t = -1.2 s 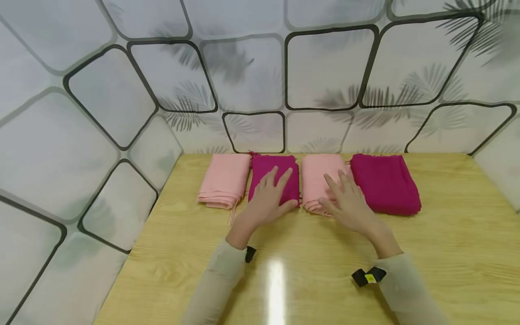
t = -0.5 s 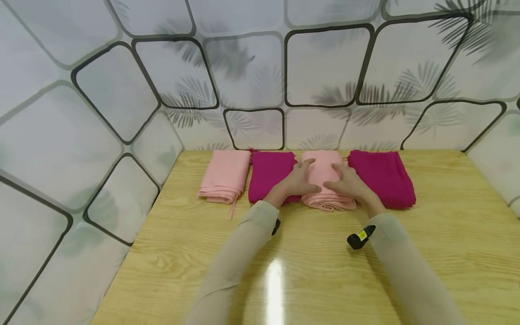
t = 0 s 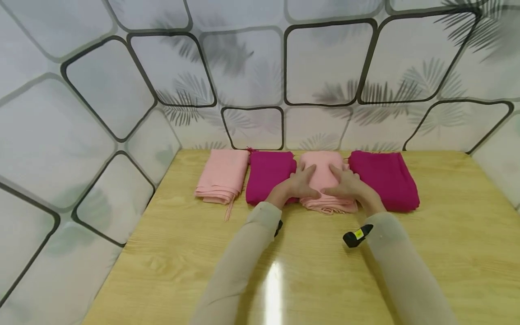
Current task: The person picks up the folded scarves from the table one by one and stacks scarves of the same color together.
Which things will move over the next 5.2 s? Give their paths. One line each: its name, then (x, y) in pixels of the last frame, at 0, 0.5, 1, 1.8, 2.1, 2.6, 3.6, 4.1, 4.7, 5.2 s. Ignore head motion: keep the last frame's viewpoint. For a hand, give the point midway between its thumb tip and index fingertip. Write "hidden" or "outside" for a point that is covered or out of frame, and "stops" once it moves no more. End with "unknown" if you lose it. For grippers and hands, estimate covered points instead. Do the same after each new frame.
right hand: (325, 176) (324, 177) (325, 176) (325, 177) (326, 179) (328, 179) (341, 172) (333, 174) stops

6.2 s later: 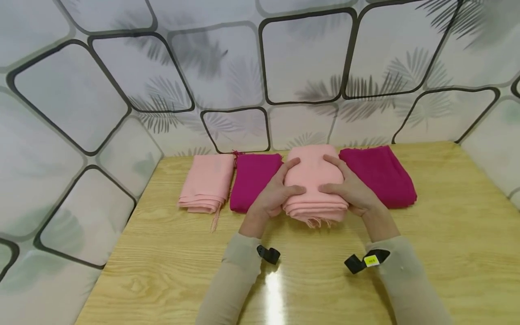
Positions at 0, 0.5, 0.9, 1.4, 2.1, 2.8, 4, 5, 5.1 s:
left hand: (303, 173) (301, 171) (300, 169) stops

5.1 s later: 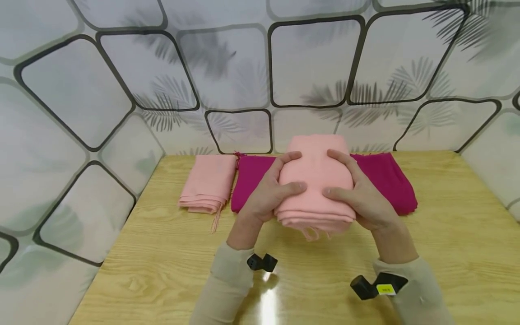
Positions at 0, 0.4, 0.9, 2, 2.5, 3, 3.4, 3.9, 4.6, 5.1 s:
folded light pink fringed scarf: (316, 182) (314, 185) (311, 187) (298, 195) (289, 198) (285, 200) (284, 200) (278, 198) (273, 200) (268, 205)
left hand: (303, 169) (300, 171) (298, 173) (286, 182) (279, 187) (274, 189) (273, 187) (267, 186) (262, 187) (257, 194)
right hand: (325, 169) (322, 172) (320, 174) (305, 182) (298, 186) (293, 190) (292, 188) (287, 187) (281, 189) (275, 196)

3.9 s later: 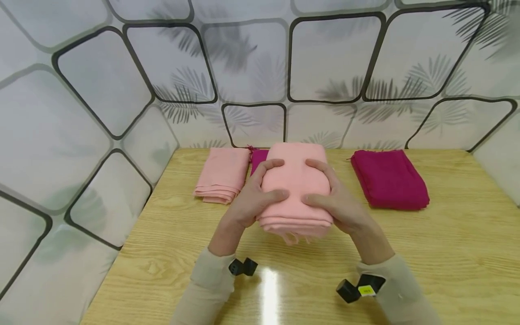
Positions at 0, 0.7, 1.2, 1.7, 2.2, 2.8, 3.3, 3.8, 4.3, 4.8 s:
folded light pink fringed scarf: (296, 189) (290, 191) (285, 195) (280, 199) (280, 197) (282, 199) (278, 209) (274, 215) (273, 223) (272, 223)
left hand: (286, 177) (280, 178) (275, 185) (271, 188) (270, 187) (272, 191) (271, 200) (268, 208) (268, 214) (267, 213)
right hand: (304, 178) (299, 180) (293, 187) (287, 192) (290, 190) (292, 189) (285, 198) (282, 206) (281, 214) (280, 213)

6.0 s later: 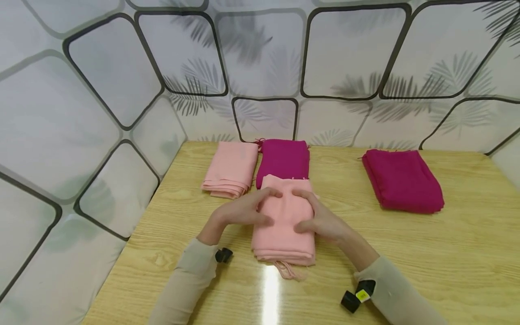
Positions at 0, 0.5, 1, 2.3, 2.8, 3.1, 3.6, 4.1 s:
folded light pink fringed scarf: (285, 220) (279, 232) (277, 234) stops
left hand: (277, 208) (271, 218) (268, 220) (266, 211) (264, 208) (263, 211) (261, 214) unknown
right hand: (292, 209) (286, 220) (284, 222) (284, 219) (294, 224) (293, 223) (289, 227) (289, 227)

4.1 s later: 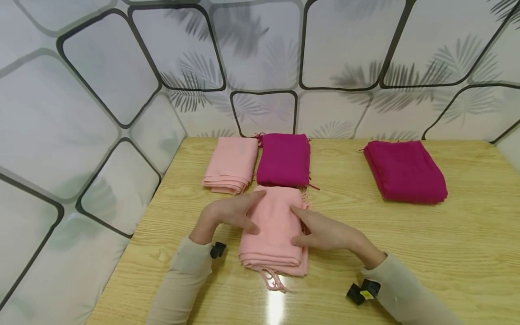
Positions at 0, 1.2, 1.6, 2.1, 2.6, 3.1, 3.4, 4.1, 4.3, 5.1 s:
right hand: (290, 221) (293, 218) (298, 200) (307, 164) (306, 154) (300, 151) (297, 150) (298, 143) (295, 146) (289, 157)

